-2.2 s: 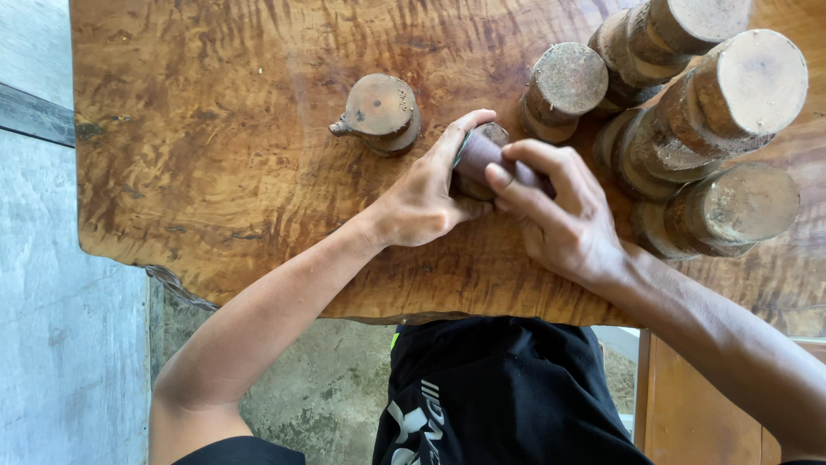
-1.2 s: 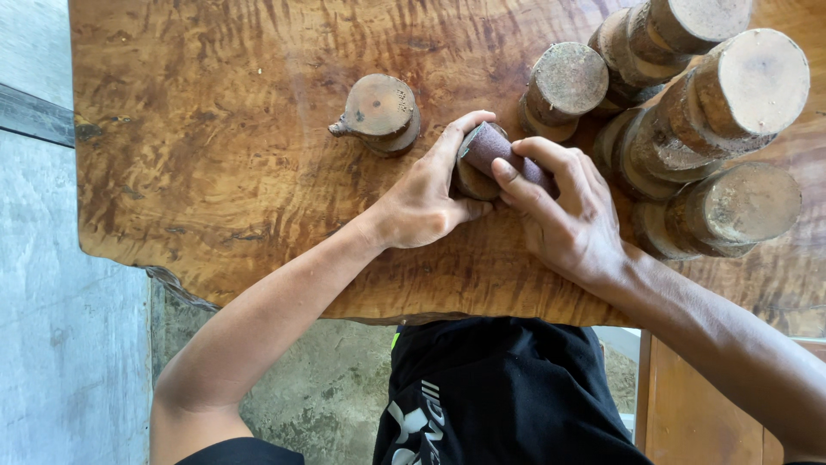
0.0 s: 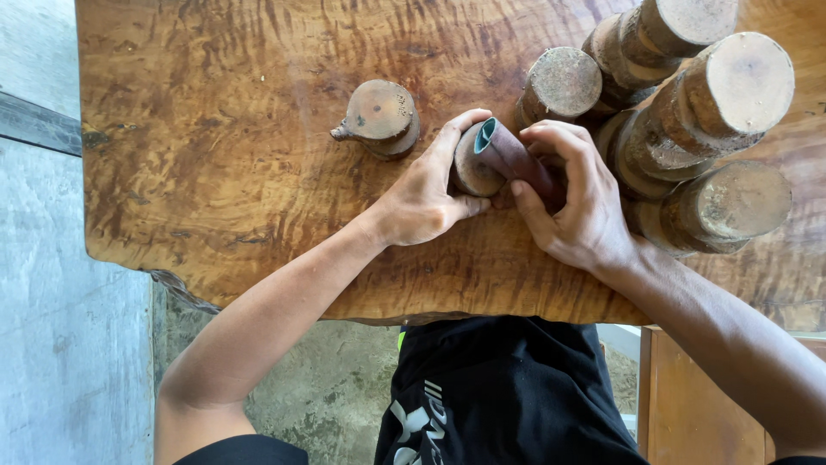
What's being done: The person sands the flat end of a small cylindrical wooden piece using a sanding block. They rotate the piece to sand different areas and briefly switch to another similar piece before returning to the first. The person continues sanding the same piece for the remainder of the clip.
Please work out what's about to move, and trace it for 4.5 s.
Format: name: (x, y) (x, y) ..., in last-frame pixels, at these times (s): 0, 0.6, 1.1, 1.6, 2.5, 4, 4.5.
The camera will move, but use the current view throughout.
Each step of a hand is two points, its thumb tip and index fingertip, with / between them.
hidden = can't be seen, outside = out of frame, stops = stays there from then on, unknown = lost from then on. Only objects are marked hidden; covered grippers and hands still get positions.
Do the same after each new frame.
rolled brown sandpaper: (516, 160) (500, 169) (515, 147) (502, 155) (521, 144) (499, 147) (493, 155)
right hand: (517, 179)/(533, 126) (514, 184)/(514, 148) (524, 169)/(522, 133) (514, 174)/(513, 135) (518, 165)/(528, 124) (507, 168)/(511, 136) (503, 171)/(507, 138)

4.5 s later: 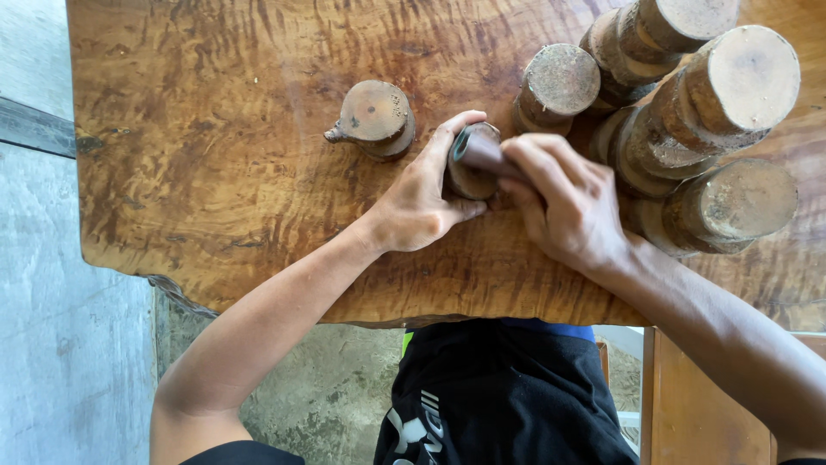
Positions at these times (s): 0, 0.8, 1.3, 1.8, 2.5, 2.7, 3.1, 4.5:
rolled brown sandpaper: (490, 158) (505, 142) (495, 147) (488, 157) (494, 149) (481, 174) (489, 151) (492, 151)
right hand: (501, 173)/(504, 140) (513, 162)/(517, 135) (507, 172)/(510, 141) (503, 175)/(498, 151) (508, 170)/(504, 145) (503, 179)/(497, 157) (505, 171)/(502, 148) (506, 170)/(502, 146)

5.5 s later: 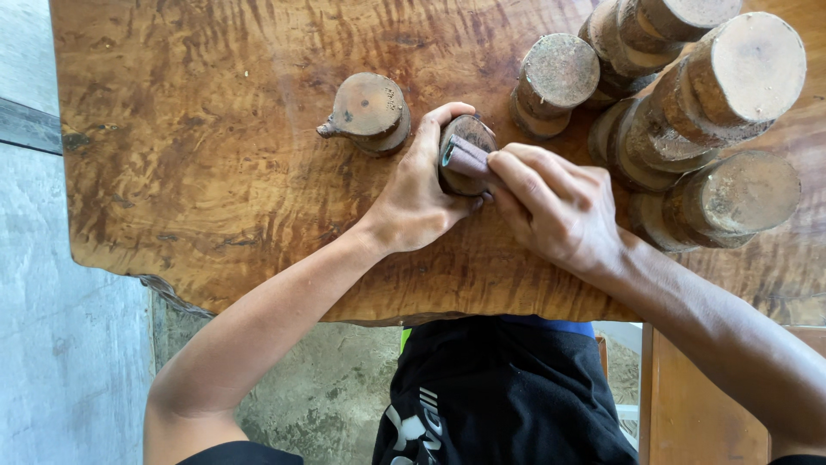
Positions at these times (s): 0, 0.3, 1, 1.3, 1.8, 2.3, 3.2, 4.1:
rolled brown sandpaper: (474, 163) (471, 168) (480, 151) (475, 160) (475, 157) (500, 133) (499, 149) (477, 164)
right hand: (498, 172)/(489, 149) (496, 173)/(486, 150) (502, 164)/(495, 144) (496, 169)/(489, 148) (496, 170)/(491, 148) (508, 156)/(504, 130) (510, 165)/(504, 143) (492, 171)/(488, 146)

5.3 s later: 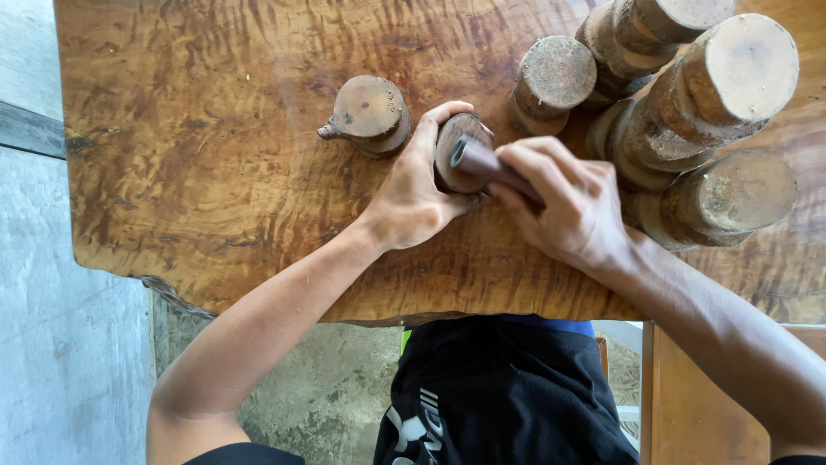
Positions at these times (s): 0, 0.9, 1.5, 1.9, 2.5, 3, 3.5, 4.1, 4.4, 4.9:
rolled brown sandpaper: (488, 165) (491, 154) (506, 139) (500, 149) (501, 138) (473, 158) (477, 149) (473, 167) (485, 146) (472, 161)
right hand: (498, 172)/(502, 144) (500, 171)/(502, 147) (504, 165)/(506, 141) (503, 167)/(506, 142) (505, 156)/(506, 132) (491, 165)/(489, 137) (495, 166)/(491, 140) (488, 174)/(488, 151) (494, 165)/(497, 140) (489, 174)/(489, 149)

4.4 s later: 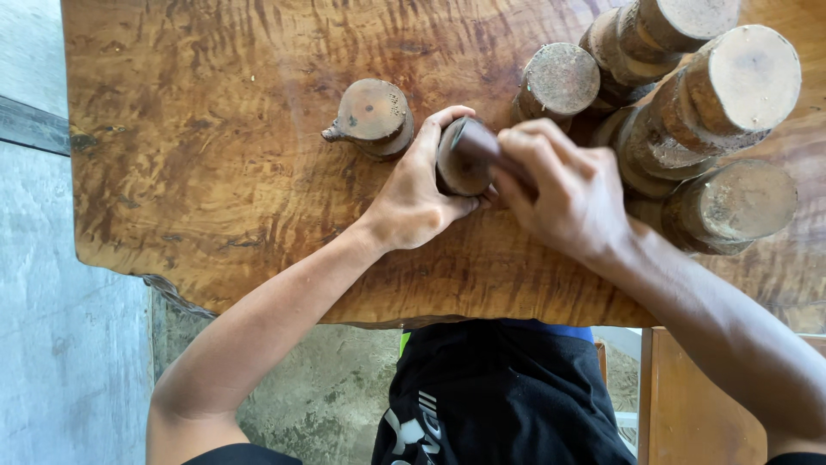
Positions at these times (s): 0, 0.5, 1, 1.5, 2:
rolled brown sandpaper: (488, 150) (475, 165) (499, 134) (487, 172) (511, 143)
right hand: (496, 169)/(499, 145) (491, 178)/(491, 154) (502, 159)/(507, 139) (498, 178)/(502, 159) (509, 163)/(517, 143)

